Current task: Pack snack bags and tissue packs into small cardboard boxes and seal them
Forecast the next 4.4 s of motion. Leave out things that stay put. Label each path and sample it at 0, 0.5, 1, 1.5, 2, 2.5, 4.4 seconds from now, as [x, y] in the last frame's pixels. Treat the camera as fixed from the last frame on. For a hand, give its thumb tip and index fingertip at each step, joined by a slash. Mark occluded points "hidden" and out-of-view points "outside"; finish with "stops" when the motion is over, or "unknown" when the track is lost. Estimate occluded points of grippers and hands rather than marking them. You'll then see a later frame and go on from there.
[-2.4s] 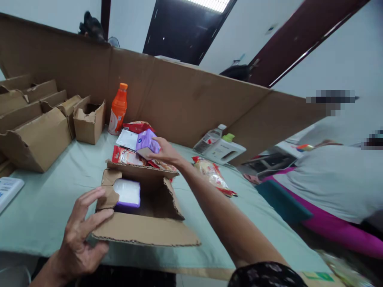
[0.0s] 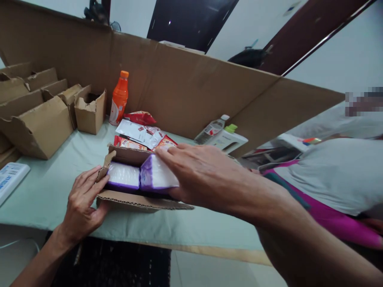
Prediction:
purple tissue pack: [158, 173] [146, 175] [151, 172] [151, 172] hidden hidden hidden
small taped cardboard box: [142, 182] [141, 183] [142, 183] [141, 180] [138, 177] [135, 179] [251, 154]
left hand: [104, 192]/[114, 175] [107, 195]/[117, 179] [107, 198]/[118, 189] [109, 183]/[106, 163] [110, 180]/[120, 170] [108, 180]/[119, 172] [131, 195]/[135, 181]
right hand: [167, 182]/[164, 170] [149, 186]/[145, 171] [183, 179]/[176, 170] [188, 182]/[174, 166] [159, 182]/[152, 167] [156, 201]/[140, 173] [258, 152]/[272, 150]

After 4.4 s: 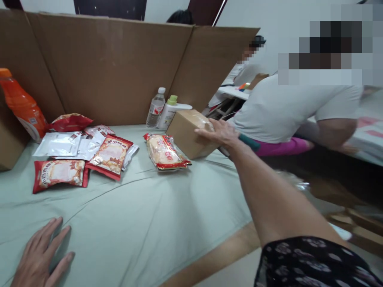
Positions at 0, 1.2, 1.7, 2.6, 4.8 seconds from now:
small taped cardboard box: [191, 133] [160, 171] stops
small brown cardboard box: [11, 136] [11, 136] [9, 150] [37, 276] [69, 247]
clear and red noodle bag: [165, 151] [144, 157] [141, 156] [137, 159] hidden
left hand: [68, 254]/[70, 229] [22, 249]/[20, 222] outside unknown
right hand: [196, 128]/[207, 122] [155, 170]/[158, 165] [151, 170]/[154, 166] [149, 171]/[155, 162] unknown

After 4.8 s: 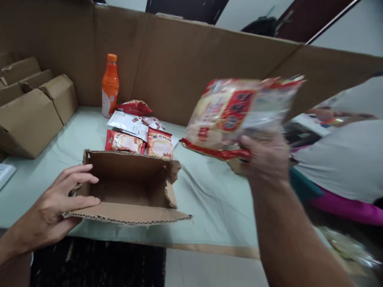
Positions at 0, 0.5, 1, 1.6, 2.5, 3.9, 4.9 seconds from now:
small brown cardboard box: [127, 187] [115, 215] [108, 195] [123, 195] [132, 178] [138, 175] [123, 180]
clear and red noodle bag: hidden [129, 162] [111, 184] [124, 184] [132, 177] [132, 177] hidden
left hand: [77, 201]/[102, 205] [81, 200]/[99, 203] [83, 197]/[100, 198] [86, 203]/[101, 206] [93, 197]/[105, 186] [103, 187]/[108, 174] [100, 175]/[111, 173]

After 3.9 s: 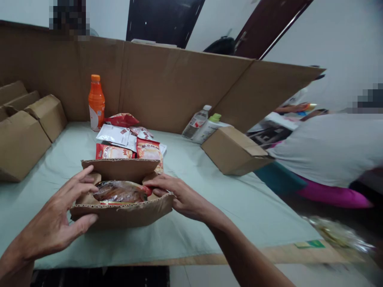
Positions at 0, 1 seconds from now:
small brown cardboard box: [123, 195] [114, 200]
left hand: [92, 209]/[96, 194] [88, 196]/[100, 192]
right hand: [156, 190]/[143, 188] [130, 230]/[114, 195]

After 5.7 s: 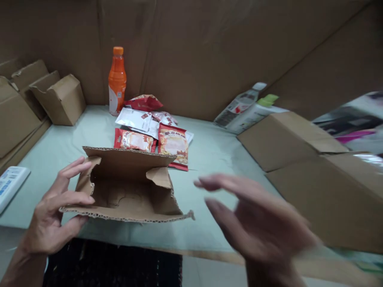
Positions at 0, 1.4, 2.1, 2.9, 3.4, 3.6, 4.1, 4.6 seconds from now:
cardboard box with torn flaps: [129, 187] [131, 190] [131, 190] [136, 192] [135, 194] [135, 195] [136, 195] [132, 191]
red snack bag: [173, 146] hidden hidden [116, 195] [133, 206] stops
white Super Meal pouch: [189, 137] [189, 137] [189, 137] [189, 137] [170, 137] [180, 134] [185, 170] [128, 191]
left hand: [84, 202]/[94, 204] [88, 206]/[100, 201] [87, 206]/[90, 203] [103, 216]/[106, 204] unknown

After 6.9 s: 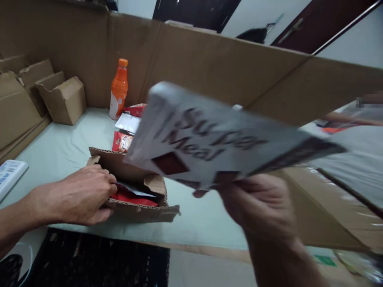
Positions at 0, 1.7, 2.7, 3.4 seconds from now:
cardboard box with torn flaps: [132, 187] hidden [128, 183] [124, 186]
white Super Meal pouch: [209, 143] [125, 183] [128, 177] hidden
right hand: [205, 177]/[203, 185] [132, 180]/[127, 182] [171, 170]/[169, 150] [145, 214]/[129, 180]

